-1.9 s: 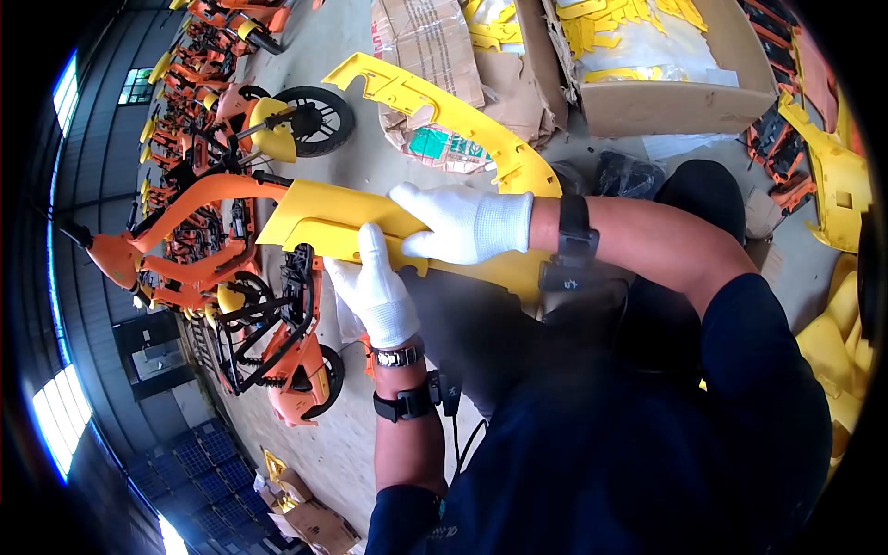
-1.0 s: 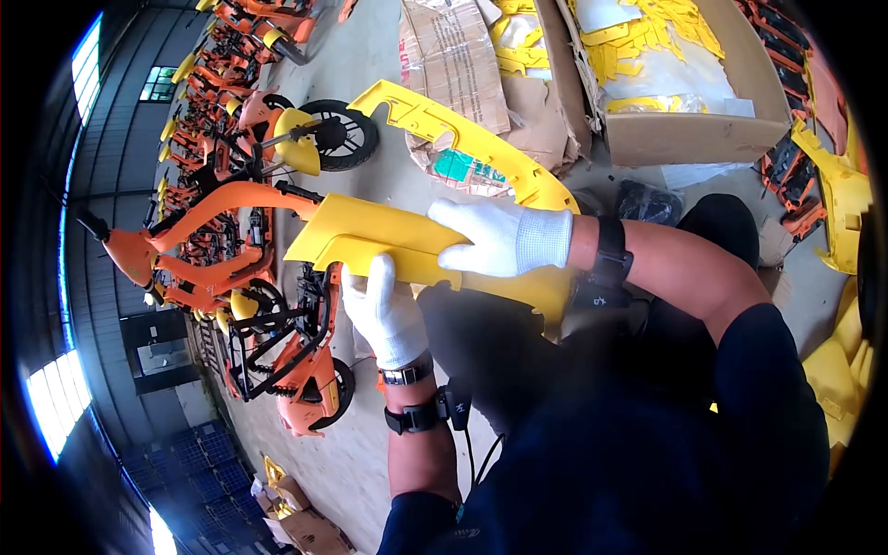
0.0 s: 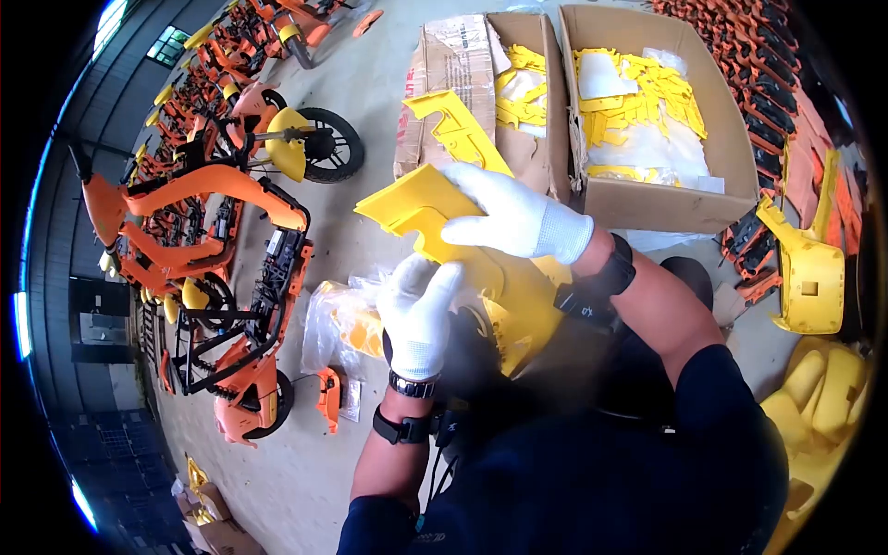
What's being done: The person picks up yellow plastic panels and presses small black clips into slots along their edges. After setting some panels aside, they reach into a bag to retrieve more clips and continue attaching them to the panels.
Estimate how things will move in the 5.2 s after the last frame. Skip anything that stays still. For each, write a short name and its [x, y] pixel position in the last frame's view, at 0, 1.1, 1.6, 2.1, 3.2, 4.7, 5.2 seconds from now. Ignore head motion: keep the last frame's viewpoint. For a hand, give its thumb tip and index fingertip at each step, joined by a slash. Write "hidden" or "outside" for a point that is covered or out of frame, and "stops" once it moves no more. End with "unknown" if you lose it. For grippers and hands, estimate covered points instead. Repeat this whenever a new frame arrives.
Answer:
large yellow U-shaped panel: [493, 277] [490, 275] [491, 293] [496, 279] [482, 273] [533, 308] [498, 289]
small yellow trim piece: [437, 236] [457, 240] [447, 250] [435, 218] [430, 228] [425, 272] [400, 232]
left hand: [452, 266]/[446, 249] [463, 264]/[465, 258] [467, 283]/[456, 285] [423, 218]/[423, 230] [462, 271]/[457, 267] [464, 287]/[458, 309] [448, 264]/[439, 245]
right hand: [445, 228]/[431, 181] [483, 251]/[462, 194] [476, 274]/[459, 200] [493, 254]/[485, 232] [477, 250]/[477, 232] [472, 283]/[476, 251] [454, 254]/[464, 233]

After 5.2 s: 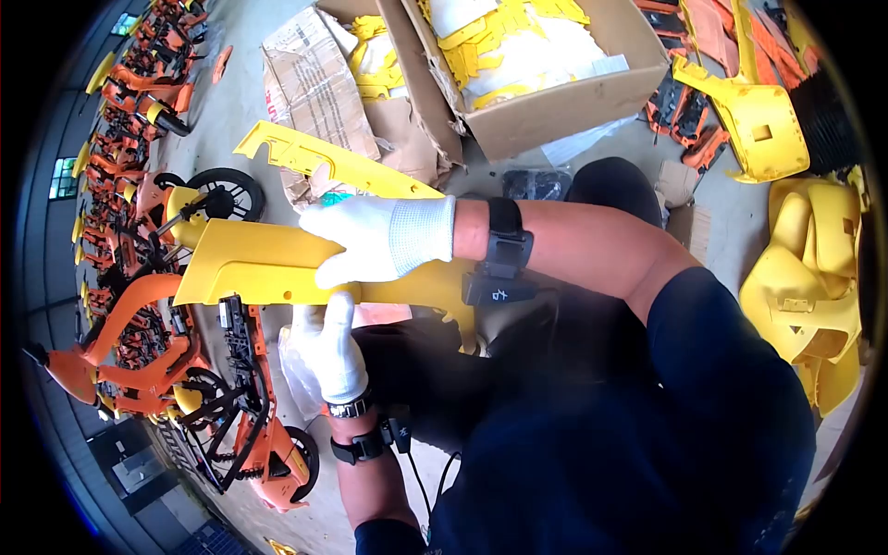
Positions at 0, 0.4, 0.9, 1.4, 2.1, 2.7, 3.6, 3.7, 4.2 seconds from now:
large yellow U-shaped panel: [395, 289] [307, 282] [343, 309] [337, 320] [280, 332] [295, 319] [226, 433] [212, 454] [310, 484]
small yellow trim piece: [271, 284] [223, 343] [285, 368] [255, 392] [229, 425] [219, 399] [178, 518] outside hidden
small yellow trim piece: hidden hidden hidden hidden hidden hidden [331, 134] [312, 118] [194, 90]
cardboard box with printed flaps: [358, 94] [358, 94] [355, 109] [303, 116] [304, 144] [290, 138] stops
left hand: [332, 290]/[320, 272] [243, 323]/[248, 310] [281, 354]/[271, 363] [266, 375]/[264, 379] [254, 390]/[230, 403] [238, 378]/[236, 378] [188, 516]/[172, 486] outside/[163, 527] outside
right hand: [327, 281]/[332, 251] [376, 119]/[382, 111] [406, 122]/[405, 96] [339, 121]/[344, 107] [389, 274]/[393, 274] [365, 160]/[361, 158] [318, 172]/[307, 129] [305, 159]/[302, 117] [149, 132]/[151, 117]

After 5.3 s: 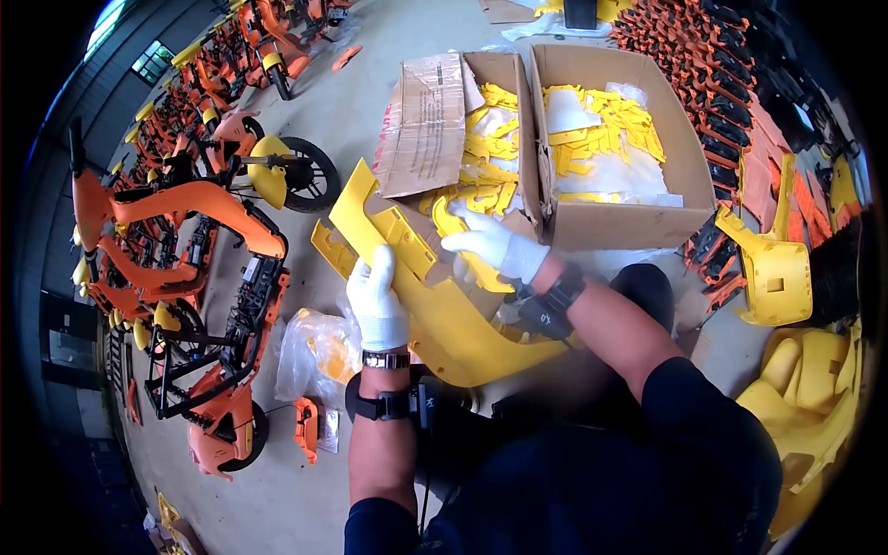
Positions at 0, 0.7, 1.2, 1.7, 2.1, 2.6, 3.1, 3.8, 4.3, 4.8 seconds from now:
large yellow U-shaped panel: [433, 316] [435, 311] [427, 313] [429, 318] [430, 320] [429, 316] [446, 321] [445, 327] [430, 323] [481, 334]
small yellow trim piece: [333, 253] [336, 238] [330, 244] [330, 245] [331, 243] [329, 238] [322, 273] [327, 260] [321, 251] [354, 246]
small yellow trim piece: [465, 247] [432, 201] [424, 229] [416, 244] [409, 243] [411, 247] [420, 251] [407, 261] [401, 260] [444, 276]
left hand: [378, 251]/[388, 239] [380, 248]/[392, 241] [394, 254]/[390, 241] [367, 253]/[388, 248] [364, 253]/[387, 246] [395, 238]/[393, 229] [409, 250]/[408, 242] [392, 253]/[388, 245] [388, 254]/[371, 238] [444, 304]/[429, 280]
right hand: [445, 237]/[439, 224] [448, 180]/[440, 163] [456, 202]/[445, 172] [427, 244]/[424, 238] [419, 245]/[418, 239] [416, 248]/[423, 244] [421, 249]/[433, 248] [425, 294]/[417, 278] [422, 289]/[413, 270] [449, 289]/[443, 263]

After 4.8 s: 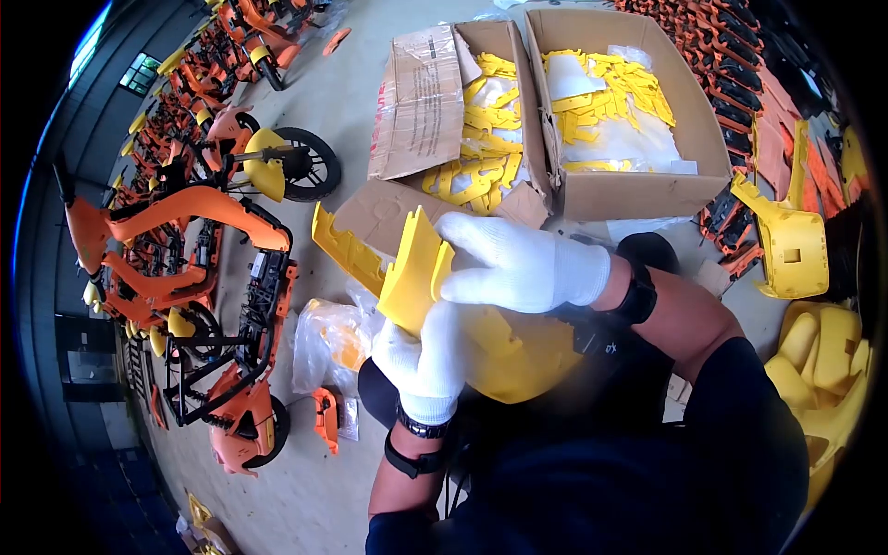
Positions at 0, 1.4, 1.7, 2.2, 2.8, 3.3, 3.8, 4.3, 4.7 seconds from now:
large yellow U-shaped panel: [486, 333] [539, 368] [540, 374] [556, 302] [562, 304] [557, 309] [561, 312] [463, 371] [468, 452]
small yellow trim piece: [441, 271] [467, 364] [450, 389] [424, 398] [440, 399] [436, 413] [435, 406] [242, 298] [69, 152]
left hand: [443, 302]/[425, 275] [432, 389]/[385, 336] [454, 403]/[399, 374] [426, 413]/[379, 379] [457, 409]/[418, 385] [482, 414]/[453, 402] [479, 406]/[447, 386] [246, 331]/[247, 301] unknown
right hand: [446, 286]/[440, 256] [490, 341]/[467, 338] [486, 366]/[470, 366] [472, 401]/[471, 382] [493, 388]/[489, 383] [492, 394]/[497, 382] [492, 398]/[497, 388] [482, 345]/[448, 302] [514, 438]/[497, 368]

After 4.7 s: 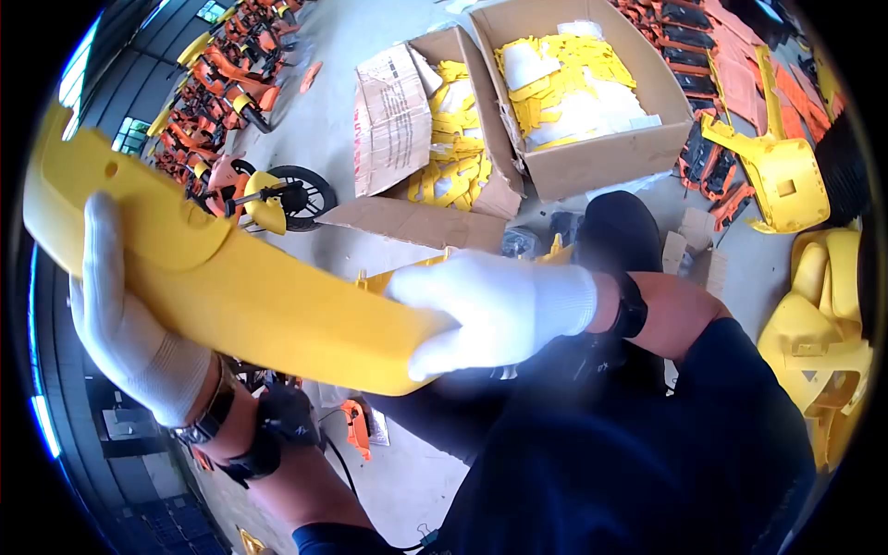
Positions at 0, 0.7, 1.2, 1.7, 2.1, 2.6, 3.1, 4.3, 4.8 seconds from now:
large yellow U-shaped panel: [319, 326] [515, 167] [849, 178] [782, 463] [656, 550] outside outside stops
small yellow trim piece: [139, 201] outside hidden hidden outside outside hidden hidden hidden
large yellow U-shaped panel: hidden hidden [724, 497] [724, 497] [724, 497] [724, 497] [737, 482] [692, 213] [468, 212]
left hand: [113, 226]/[103, 201] [419, 118]/[415, 94] [554, 195]/[545, 184] [543, 199]/[537, 194] [537, 211]/[529, 204] [556, 191]/[551, 190] [541, 230]/[537, 223] [555, 88]/[595, 100] [433, 208]/[418, 192]
right hand: [429, 367]/[410, 312] [669, 10]/[629, 29] [851, 308]/[863, 271] [771, 488]/[773, 492] [663, 544]/[659, 549] outside [677, 494]/[671, 492] [735, 384]/[756, 352] [699, 392]/[701, 396]

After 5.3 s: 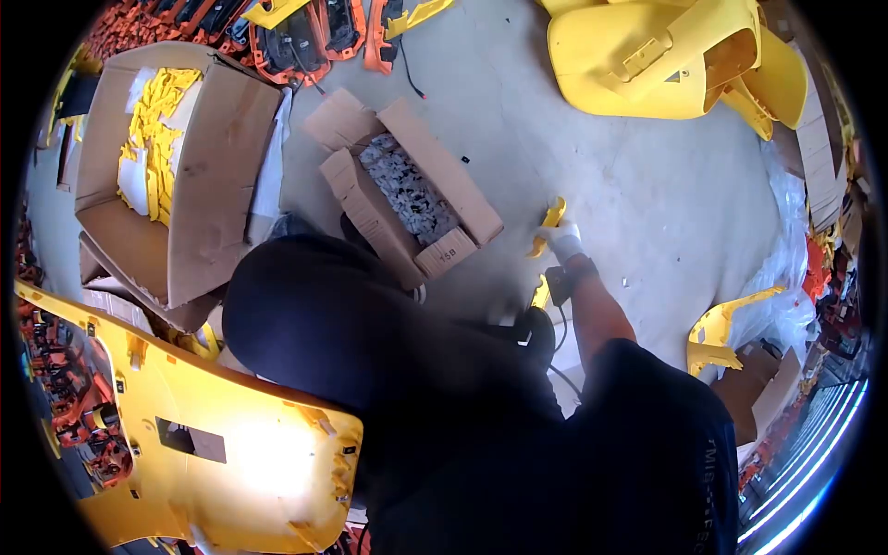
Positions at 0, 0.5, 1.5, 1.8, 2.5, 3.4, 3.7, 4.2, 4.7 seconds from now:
large yellow U-shaped panel: [208, 444] [129, 496] [218, 533] [193, 505] [191, 503] [196, 503] [196, 506] [200, 511] hidden
small yellow trim piece: [548, 226] [110, 187] [183, 495] [122, 481] [138, 483] [134, 494] [134, 488] [135, 517] [130, 511]
left hand: [191, 522]/[183, 507] [179, 519]/[159, 503] [183, 508]/[173, 494] [163, 482]/[158, 469] [167, 483]/[162, 464] [164, 480]/[156, 465] [166, 481]/[158, 469] [163, 490]/[160, 473] outside
right hand: [538, 229]/[547, 223] [151, 206]/[154, 178] [189, 494]/[187, 476] [107, 462]/[125, 464] [141, 474]/[126, 453] [130, 477]/[114, 459] [129, 473]/[113, 452] [117, 494]/[105, 480] [137, 516]/[108, 476]

